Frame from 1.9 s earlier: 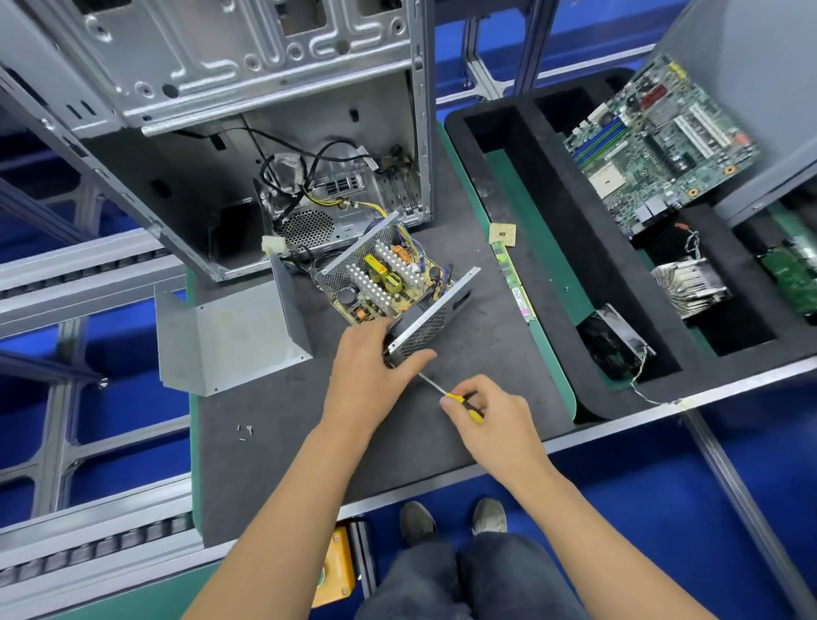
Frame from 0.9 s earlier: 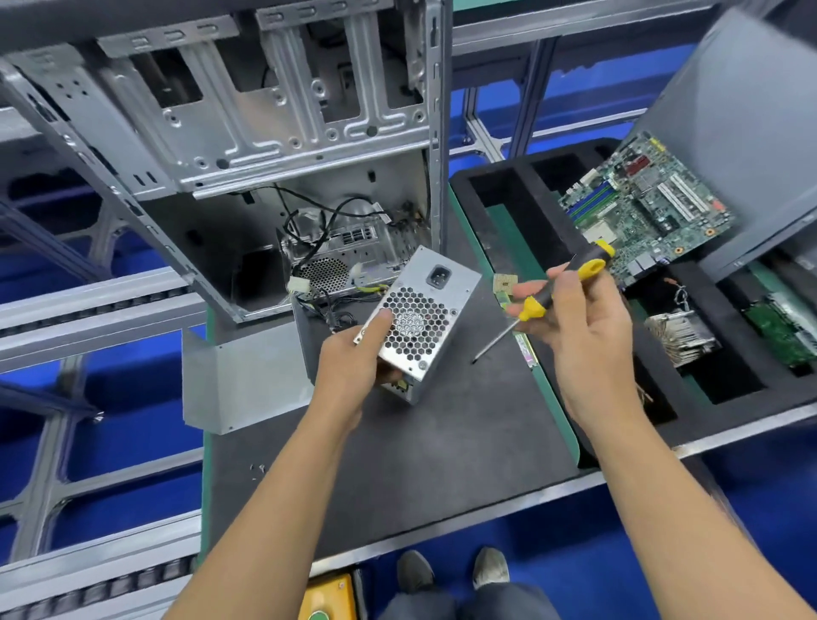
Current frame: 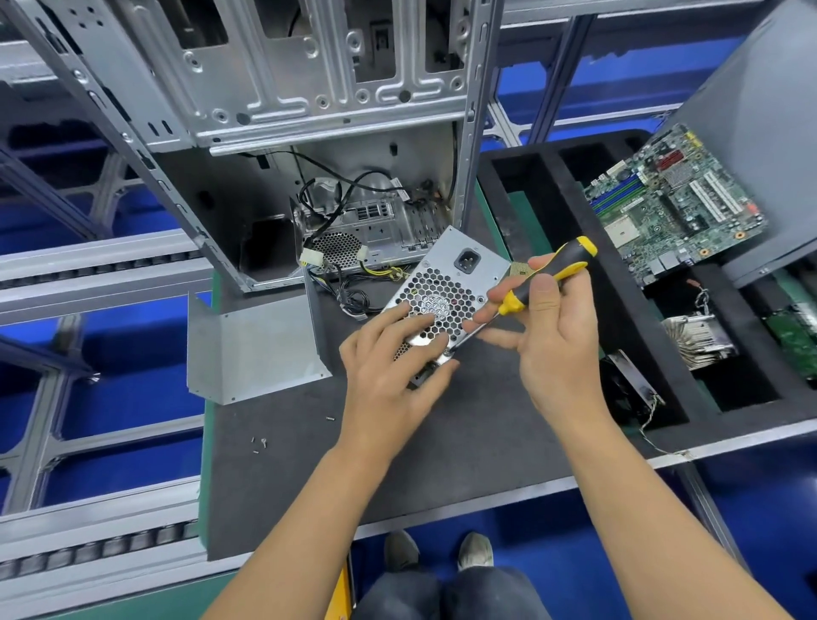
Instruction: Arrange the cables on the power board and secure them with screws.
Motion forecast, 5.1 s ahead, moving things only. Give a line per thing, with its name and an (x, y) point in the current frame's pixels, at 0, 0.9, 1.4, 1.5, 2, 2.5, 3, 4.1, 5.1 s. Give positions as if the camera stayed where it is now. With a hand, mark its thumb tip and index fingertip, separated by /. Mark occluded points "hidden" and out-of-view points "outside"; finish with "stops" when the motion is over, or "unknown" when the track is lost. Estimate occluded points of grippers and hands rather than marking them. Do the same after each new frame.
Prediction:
open power supply unit with cables: (434, 307) (423, 304) (417, 305) (421, 305) (420, 303) (419, 303) stops
yellow and black screwdriver: (517, 299) (463, 317) (464, 311) (464, 316) (464, 328) (457, 317) (457, 325) (450, 331) (447, 320)
left hand: (448, 354)/(440, 341) (443, 349)/(437, 343) (442, 350)/(436, 343) (445, 351)/(438, 344) (440, 346)/(437, 345) (439, 346)/(434, 345) (437, 343)/(433, 346) (442, 354)/(422, 343) (446, 359)/(424, 326)
right hand: (541, 271)/(526, 269) (445, 296)/(451, 274) (485, 297)/(458, 303) (464, 306)/(469, 301) (436, 302)/(499, 297) (470, 310)/(460, 301) (433, 297)/(494, 298) (458, 325)/(458, 306) (464, 298)/(475, 303)

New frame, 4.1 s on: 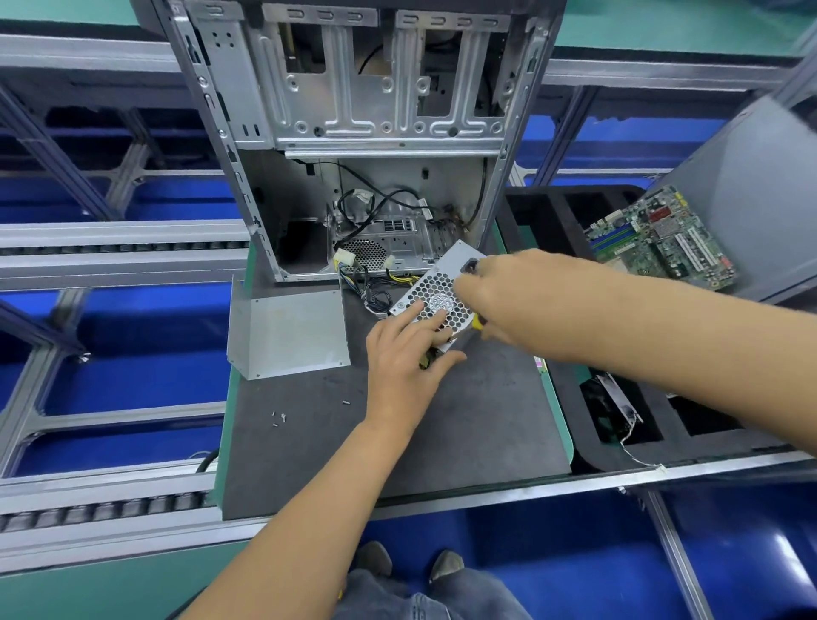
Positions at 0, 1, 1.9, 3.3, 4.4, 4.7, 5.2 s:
open power supply unit with cables: (442, 300) (445, 302) (438, 302) (466, 303) stops
yellow and black screwdriver: (479, 322) (478, 312) (474, 310) (507, 347) (471, 355) (482, 343) (506, 295)
small silver screw: (346, 403) (346, 403) (346, 403) hidden (407, 327) (415, 313) (441, 277)
left hand: (459, 350)/(443, 338) (462, 354)/(446, 324) (459, 354)/(430, 313) (412, 341)/(414, 332) (404, 322)/(414, 315) (415, 309)/(426, 303) (434, 281)/(449, 274)
right hand: (485, 319)/(488, 301) (494, 296)/(503, 300) (480, 310)/(503, 297) (517, 347)/(501, 348) (482, 354)/(466, 353) (497, 347)/(500, 341) (515, 290)/(515, 288)

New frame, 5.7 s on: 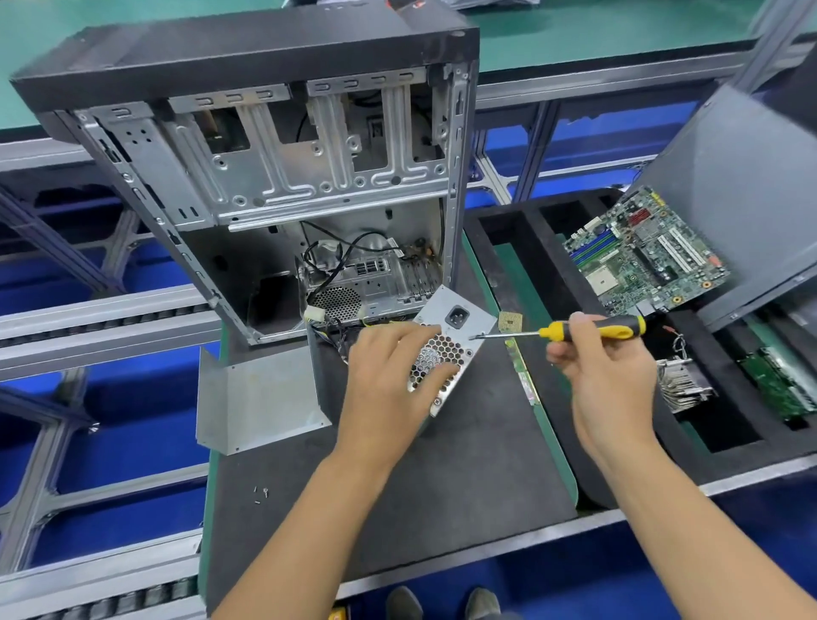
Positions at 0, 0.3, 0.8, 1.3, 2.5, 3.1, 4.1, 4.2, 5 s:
open power supply unit with cables: (440, 345) (443, 338) (441, 338) (440, 339) (440, 337) (440, 336) (448, 342) (464, 354) (462, 354)
yellow and black screwdriver: (558, 331) (557, 336) (547, 323) (522, 310) (437, 344) (501, 334) (588, 380) (597, 385) (609, 412)
left hand: (452, 361)/(434, 331) (467, 371)/(458, 345) (462, 368)/(462, 350) (461, 368)/(457, 349) (459, 367)/(456, 352) (459, 365)/(413, 318) (469, 386)/(430, 331) (479, 399)/(446, 341) (482, 397)/(445, 323)
right hand: (577, 316)/(577, 323) (568, 326)/(563, 333) (543, 314)/(548, 316) (494, 312)/(510, 270) (486, 306)/(524, 303) (493, 319)/(506, 307) (508, 322)/(525, 314) (513, 341)/(540, 333) (534, 360)/(551, 355)

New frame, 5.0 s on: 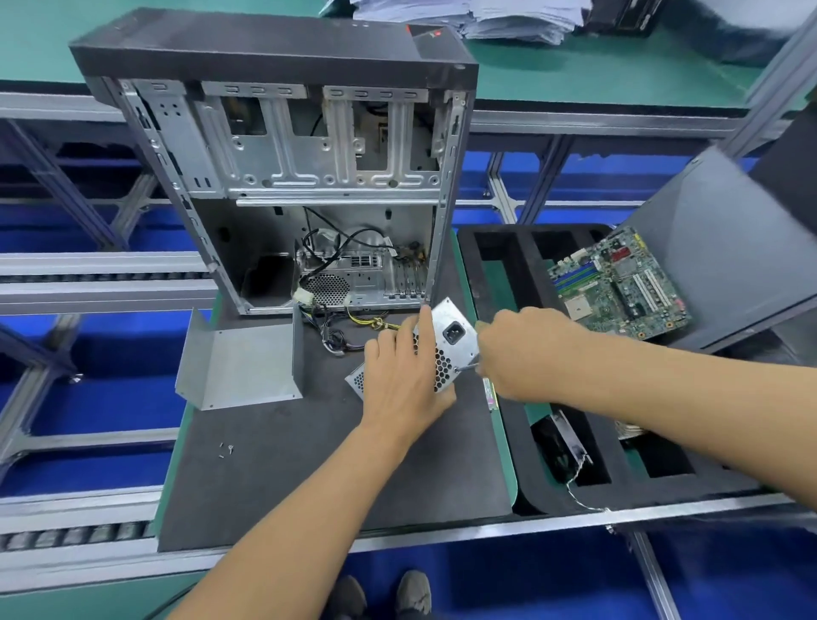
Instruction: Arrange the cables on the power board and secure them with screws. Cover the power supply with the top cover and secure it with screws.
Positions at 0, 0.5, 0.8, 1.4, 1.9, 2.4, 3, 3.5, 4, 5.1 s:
open power supply unit with cables: (431, 350) (377, 352) (370, 365) (364, 366) (367, 365) (368, 365) (371, 366) (367, 367) (362, 364) (360, 367)
yellow and black screwdriver: (477, 364) (557, 384) (476, 399) (462, 399) stops
gray U-shaped metal cover: (244, 364) (244, 364) (244, 364) (237, 351) (260, 326) (265, 283) (268, 293) (265, 304) (260, 311) (259, 323)
left hand: (440, 390)/(417, 318) (375, 405)/(408, 366) (347, 412)/(345, 384) (273, 352)/(266, 367) (258, 328)/(269, 342) (239, 288)/(258, 293) (243, 302)/(263, 298) (240, 312)/(262, 308) (236, 318)/(257, 315) (238, 330)/(256, 325)
right hand: (486, 359)/(501, 357) (543, 389)/(536, 399) (478, 425)/(478, 406) (405, 342)/(412, 333) (410, 348)/(409, 331) (415, 350)/(416, 327) (402, 389)/(415, 391) (395, 396)/(409, 385) (397, 398)/(406, 379) (400, 386)/(393, 387)

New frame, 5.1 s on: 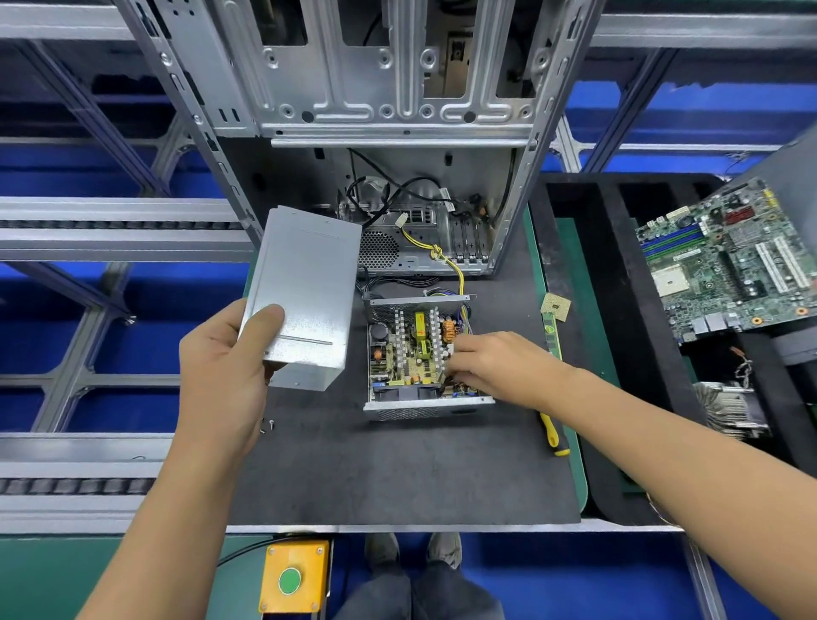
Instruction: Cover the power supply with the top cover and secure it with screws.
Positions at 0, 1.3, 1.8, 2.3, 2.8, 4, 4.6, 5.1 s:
open power supply unit with cables: (420, 355) (423, 403) stops
gray U-shaped metal cover: (301, 297) (335, 268) (458, 298) (458, 333) (527, 331) (441, 325) (430, 317) (429, 322)
left hand: (278, 309)/(299, 303) (280, 281)/(299, 272) (367, 308)/(384, 293) (398, 296)/(402, 294) (440, 397)/(372, 280) (384, 331)/(397, 335) (371, 317)/(390, 328) (375, 325)/(393, 324)
right hand: (459, 371)/(449, 370) (497, 334)/(492, 336) (515, 289)/(487, 291) (589, 239)/(537, 254) (581, 341)/(561, 343) (542, 340)/(516, 406) (487, 303)/(476, 315) (488, 306)/(479, 315)

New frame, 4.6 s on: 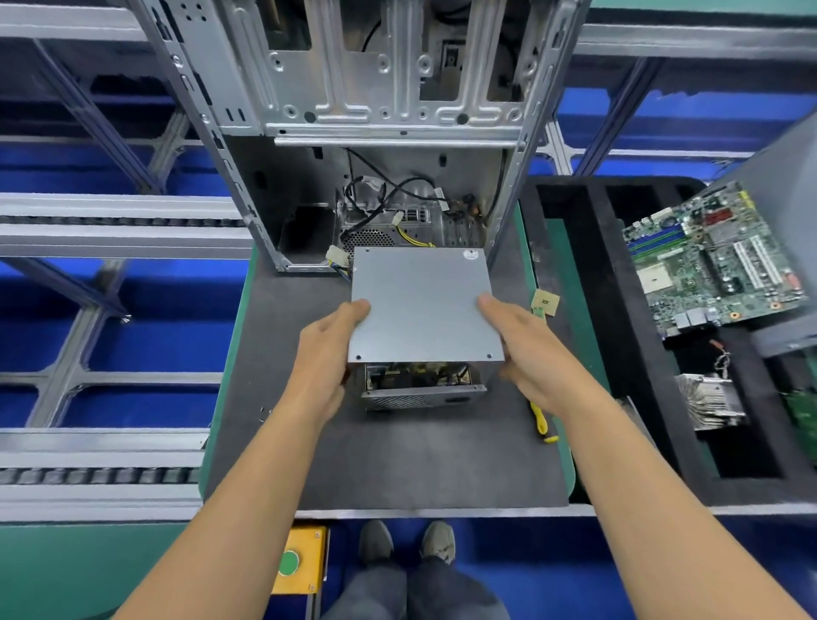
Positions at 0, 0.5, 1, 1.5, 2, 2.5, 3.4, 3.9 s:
left hand: (369, 305)/(386, 317) (372, 313)/(390, 312) (372, 313)/(390, 316) (372, 317)/(389, 316) (373, 316)/(391, 318) (377, 317)/(392, 318) (377, 322)/(394, 319) (377, 327)/(393, 325)
right hand: (478, 292)/(468, 306) (479, 294)/(471, 306) (478, 294)/(470, 306) (479, 295)/(467, 305) (479, 293)/(459, 303) (477, 296)/(469, 330) (473, 296)/(454, 317) (475, 297)/(462, 305)

